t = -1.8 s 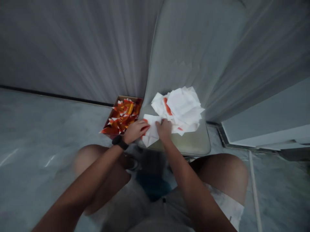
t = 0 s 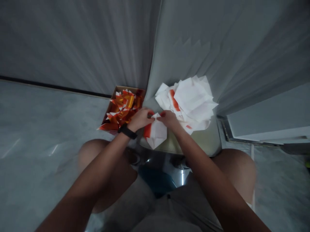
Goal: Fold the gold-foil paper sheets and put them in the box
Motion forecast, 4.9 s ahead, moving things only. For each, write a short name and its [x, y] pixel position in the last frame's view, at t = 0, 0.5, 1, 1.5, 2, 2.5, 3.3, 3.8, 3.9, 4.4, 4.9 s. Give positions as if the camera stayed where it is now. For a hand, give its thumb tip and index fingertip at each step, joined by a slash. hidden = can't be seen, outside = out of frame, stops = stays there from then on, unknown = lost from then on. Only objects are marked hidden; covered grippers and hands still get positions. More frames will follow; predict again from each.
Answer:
gold-foil paper sheet: [155, 131] [161, 131] [159, 132] [160, 133] [160, 132] [166, 135] [167, 135] [176, 144] [182, 146] [171, 154] [181, 151]
left hand: [154, 118]/[154, 115] [156, 119]/[154, 119] [149, 130]/[145, 125] [149, 141]/[151, 133] [146, 136]/[148, 132] [154, 135]/[154, 131] [161, 144]/[163, 133] [185, 159]/[180, 154] [188, 159]/[184, 160] [166, 150]/[174, 144] [182, 148]/[184, 145]
right hand: [158, 117]/[160, 117] [163, 118]/[162, 114] [172, 138]/[169, 132] [171, 140]/[168, 135] [177, 138]/[169, 136] [179, 137]/[178, 135] [173, 141]/[173, 133] [179, 165]/[171, 154] [183, 170]/[176, 158] [182, 173]/[177, 160] [181, 164]/[179, 149]

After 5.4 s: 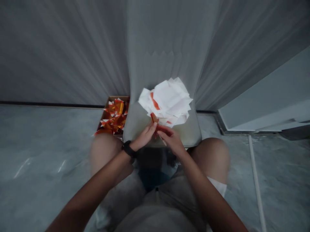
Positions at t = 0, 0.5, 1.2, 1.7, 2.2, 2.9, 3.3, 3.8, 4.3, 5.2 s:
gold-foil paper sheet: [155, 122] [157, 113] [159, 114] [160, 114] [160, 113] [154, 106] [124, 113] [102, 118] hidden hidden
left hand: [157, 122]/[162, 128] [159, 111]/[155, 104] [159, 114]/[156, 119] [160, 116]/[156, 121] [159, 112]/[157, 116] [150, 100]/[149, 108] unknown
right hand: [158, 131]/[157, 126] [164, 116]/[161, 115] [168, 113]/[166, 116] [167, 113]/[165, 116] [164, 107]/[162, 113] [162, 101]/[164, 112] [142, 133]/[146, 140] [143, 133]/[147, 139] [142, 132]/[146, 138] [159, 117]/[159, 113]

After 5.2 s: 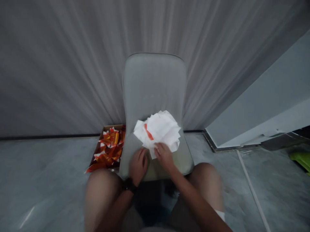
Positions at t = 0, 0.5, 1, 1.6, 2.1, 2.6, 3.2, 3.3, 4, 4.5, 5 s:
gold-foil paper sheet: [163, 130] [162, 132] [162, 169] [148, 175] [149, 172] [150, 192] [149, 149] [148, 155] [153, 158] stops
left hand: [145, 155]/[145, 147] [146, 155]/[145, 149] [151, 168]/[152, 160] [135, 179]/[132, 181] [134, 183]/[130, 186] [130, 196]/[126, 205] [126, 155]/[125, 155] [131, 166]/[132, 167] [141, 154]/[139, 151] [147, 173]/[148, 161] [147, 172]/[149, 160]
right hand: [155, 148]/[154, 144] [168, 149]/[164, 147] [181, 172]/[177, 171] [160, 192]/[155, 184] [166, 176]/[159, 170] [166, 199]/[159, 192] [168, 153]/[162, 151] [168, 163]/[162, 162] [166, 153]/[168, 153] [160, 172]/[159, 160] [164, 166]/[160, 161]

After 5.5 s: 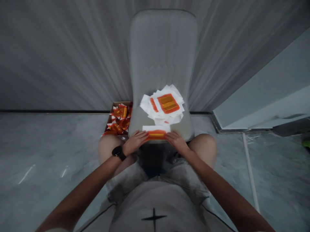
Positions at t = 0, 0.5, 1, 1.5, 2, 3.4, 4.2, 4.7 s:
gold-foil paper sheet: [156, 133] [158, 132] [155, 133] [157, 132] [152, 133] [151, 133] [149, 128] [154, 118]
left hand: [146, 139]/[150, 135] [148, 134]/[153, 131] [151, 139]/[151, 129] [150, 133]/[150, 130] [142, 139]/[146, 137] [146, 140]/[142, 131] [150, 131]/[150, 133] [152, 113]/[153, 115]
right hand: [167, 139]/[164, 138] [166, 130]/[165, 126] [158, 138]/[160, 128] [166, 132]/[167, 128] [163, 139]/[159, 137] [155, 142]/[157, 133] [157, 131]/[157, 125] [159, 115]/[159, 114]

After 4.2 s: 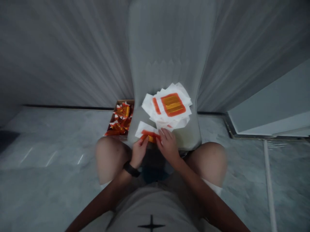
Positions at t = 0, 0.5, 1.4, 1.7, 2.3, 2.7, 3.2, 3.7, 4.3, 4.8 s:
gold-foil paper sheet: [149, 133] [155, 122] [162, 114] [163, 118] [157, 119] [152, 125] [143, 133] [144, 133] [145, 133] [142, 135]
left hand: [149, 136]/[150, 138] [153, 117]/[154, 119] [161, 111]/[159, 111] [161, 113]/[159, 112] [153, 114]/[155, 112] [142, 115]/[149, 116] [135, 129]/[135, 121] [146, 136]/[140, 123] [147, 137]/[140, 122] [138, 132]/[135, 119]
right hand: [157, 137]/[157, 130] [160, 120]/[161, 118] [167, 107]/[165, 116] [169, 108]/[164, 115] [156, 116]/[154, 118] [148, 124]/[148, 119] [143, 133]/[142, 128] [149, 128]/[149, 122] [146, 122]/[148, 116] [144, 131]/[141, 128]

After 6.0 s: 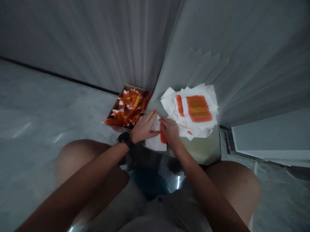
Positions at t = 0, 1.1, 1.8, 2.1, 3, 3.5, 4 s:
gold-foil paper sheet: [157, 136] [168, 136] [157, 128] [159, 127] [159, 126] [159, 125] [158, 128]
left hand: [159, 131]/[157, 112] [161, 123]/[159, 122] [151, 139]/[147, 138] [152, 139]/[150, 139] [154, 155]/[158, 142] [153, 157]/[158, 142] [157, 147]/[161, 138]
right hand: [162, 123]/[157, 120] [162, 123]/[163, 123] [162, 148]/[157, 144] [158, 140]/[159, 140] [162, 136]/[164, 133] [160, 149]/[160, 139] [166, 128]/[169, 123]

